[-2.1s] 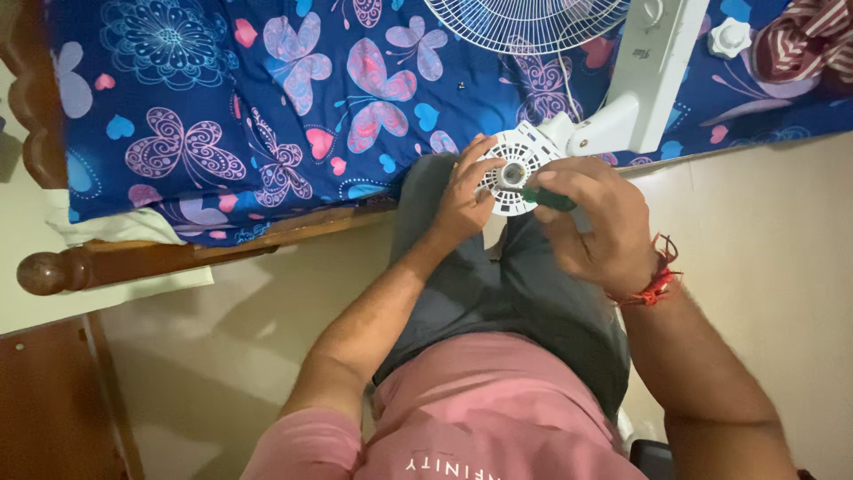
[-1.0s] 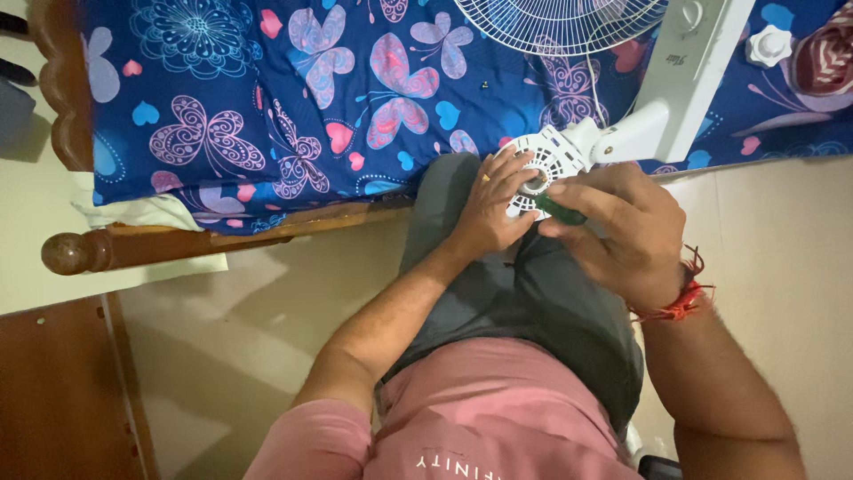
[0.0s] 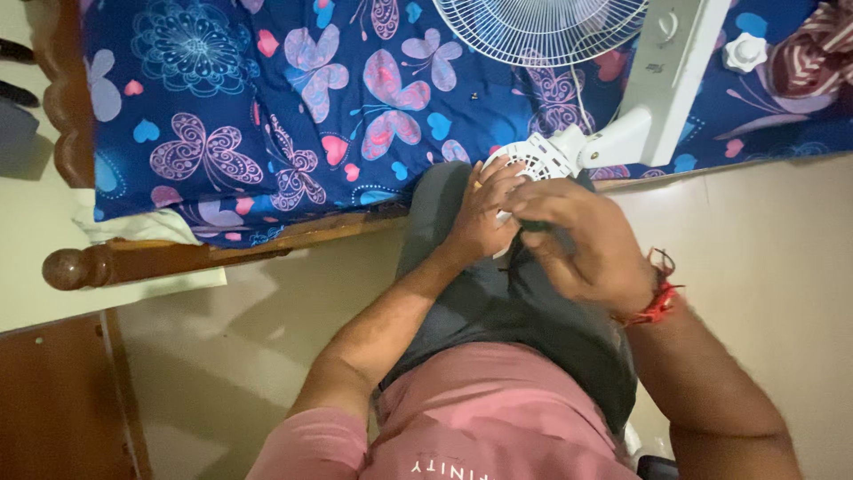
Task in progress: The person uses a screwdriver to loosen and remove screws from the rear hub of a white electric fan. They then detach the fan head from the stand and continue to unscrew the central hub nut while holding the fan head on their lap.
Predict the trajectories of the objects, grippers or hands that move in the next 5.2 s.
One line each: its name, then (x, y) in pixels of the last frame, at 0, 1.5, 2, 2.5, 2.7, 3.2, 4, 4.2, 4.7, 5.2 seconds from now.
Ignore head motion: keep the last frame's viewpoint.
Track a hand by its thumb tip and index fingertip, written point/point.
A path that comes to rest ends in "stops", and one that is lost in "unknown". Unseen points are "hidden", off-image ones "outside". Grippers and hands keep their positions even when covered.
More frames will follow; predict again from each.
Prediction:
green-handled screwdriver: (530, 224) (550, 215) (534, 195) (535, 198) (540, 199) (534, 198) (529, 208) (532, 205) (526, 212) (522, 211)
left hand: (516, 213)/(521, 180) (519, 201)/(521, 187) (520, 201)/(519, 191) (519, 203)/(517, 190) (515, 204)/(515, 192) (518, 204)/(515, 189) (517, 206)/(515, 192) (516, 205)/(512, 196) (521, 209)/(517, 192) (525, 212)/(519, 187)
right hand: (526, 236)/(521, 208) (547, 227)/(545, 197) (539, 223)/(535, 206) (532, 228)/(525, 211) (532, 227)/(522, 208) (519, 243)/(524, 210) (510, 239)/(508, 216) (525, 231)/(509, 215) (516, 236)/(499, 223) (516, 234)/(494, 220)

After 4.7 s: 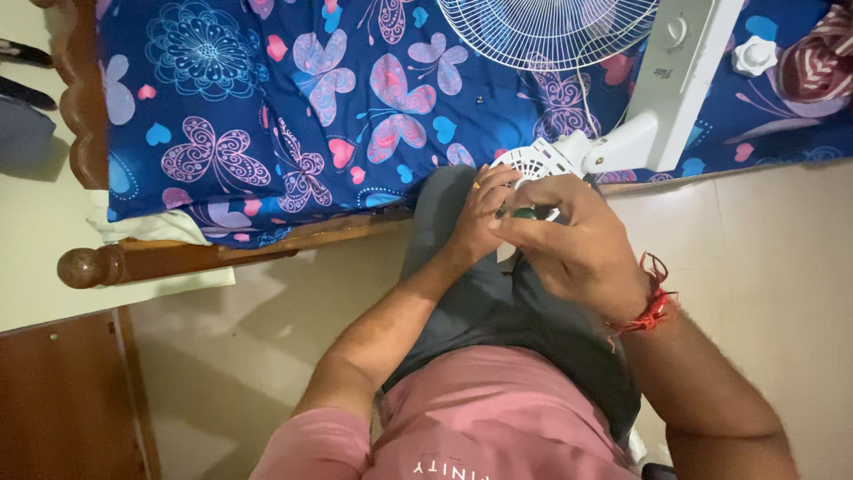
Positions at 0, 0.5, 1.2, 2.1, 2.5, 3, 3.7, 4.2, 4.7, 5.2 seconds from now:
green-handled screwdriver: (524, 213) (521, 212) (519, 211) (509, 216) (513, 215) (501, 212) (508, 209) (508, 204) (509, 204) (517, 197)
right hand: (514, 237)/(497, 223) (514, 235)/(492, 221) (501, 236)/(490, 220) (508, 246)/(491, 228) (516, 240)/(500, 229) (511, 235)/(501, 223) (512, 234)/(492, 219) (511, 229)/(494, 217) (507, 225)/(495, 214) (510, 220)/(505, 215)

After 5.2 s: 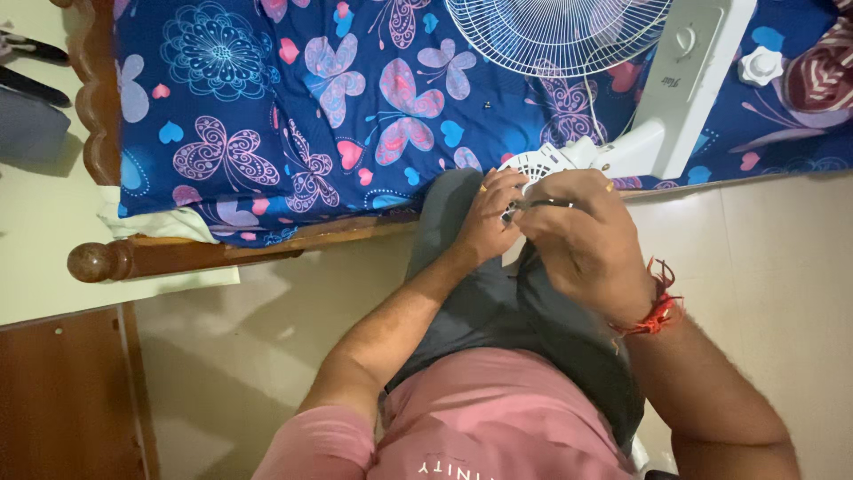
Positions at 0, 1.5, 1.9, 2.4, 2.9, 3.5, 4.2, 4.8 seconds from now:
green-handled screwdriver: (536, 203) (531, 203) (536, 226) (531, 211) (532, 206) (530, 201) (536, 202) (536, 206)
left hand: (518, 213)/(523, 193) (518, 212)/(521, 198) (522, 211)/(523, 195) (534, 222)/(522, 193) (530, 216)/(527, 186) (524, 211)/(521, 194) stops

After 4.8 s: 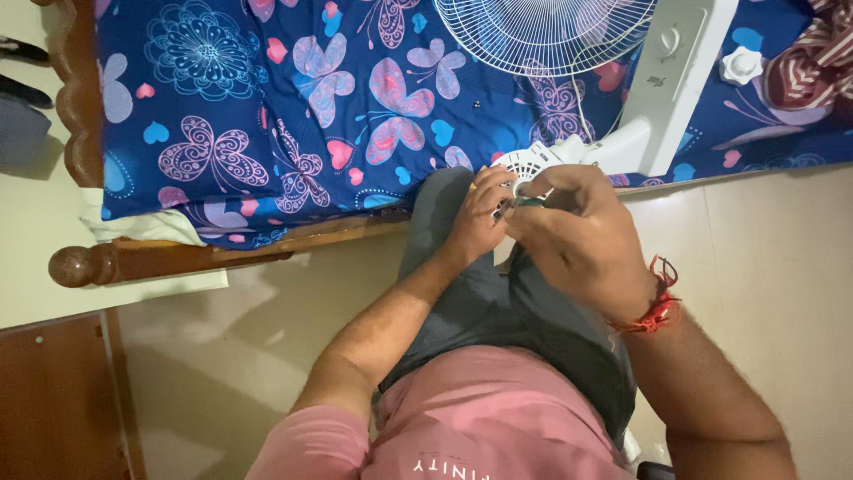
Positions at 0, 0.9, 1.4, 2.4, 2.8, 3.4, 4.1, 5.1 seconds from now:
right hand: (518, 226)/(513, 210) (563, 208)/(551, 187) (555, 214)/(545, 196) (535, 226)/(530, 216) (523, 232)/(520, 219) (533, 232)/(521, 209) (528, 227)/(523, 209) (536, 222)/(527, 211)

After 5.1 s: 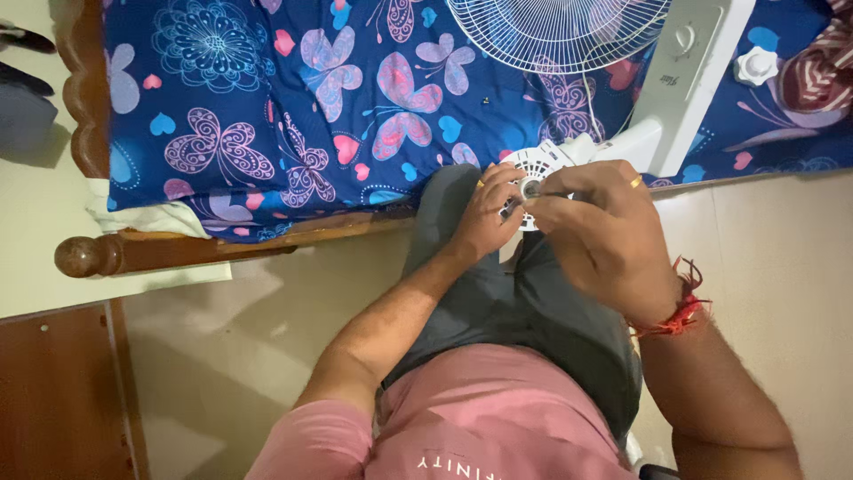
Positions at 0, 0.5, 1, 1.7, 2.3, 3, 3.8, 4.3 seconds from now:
right hand: (545, 220)/(537, 209) (533, 230)/(524, 220) (529, 238)/(525, 210) (528, 234)/(524, 210) (532, 232)/(523, 210) (566, 231)/(535, 213) (543, 224)/(549, 193) (553, 225)/(548, 195)

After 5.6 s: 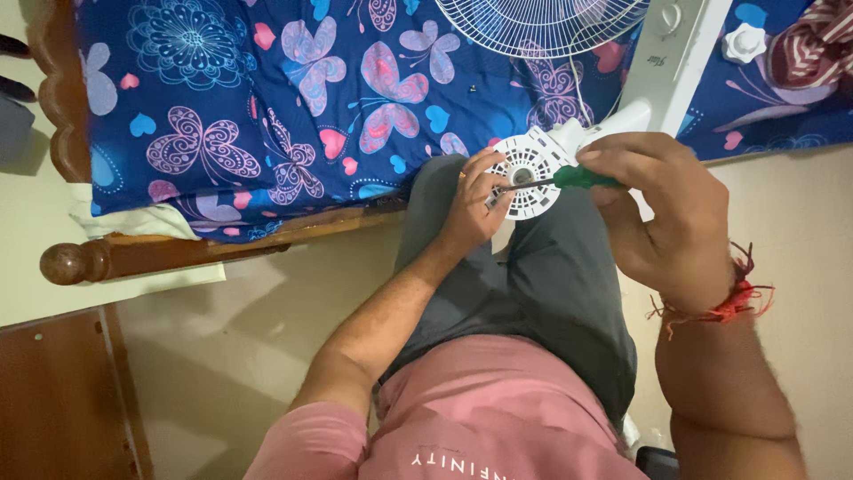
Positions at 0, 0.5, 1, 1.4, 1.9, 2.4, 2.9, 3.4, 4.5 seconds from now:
green-handled screwdriver: (565, 177) (608, 156) (624, 106) (601, 126) (602, 137) (589, 158) (558, 158) stops
small metal screw: (497, 191) (496, 171) (455, 109) (456, 95) (458, 95) (463, 90) stops
left hand: (510, 195)/(506, 183) (502, 181)/(495, 175) (464, 106)/(465, 97) (467, 91)/(467, 82) (467, 95)/(459, 72) (489, 180)/(495, 148) (498, 184)/(504, 147) (500, 185)/(508, 149) (535, 204)/(509, 161)
right hand: (599, 182)/(593, 156) (668, 151)/(683, 142) (690, 126)/(727, 116) (647, 146)/(682, 136) (657, 150)/(685, 135) (636, 159)/(641, 139) (576, 164)/(576, 136) stops

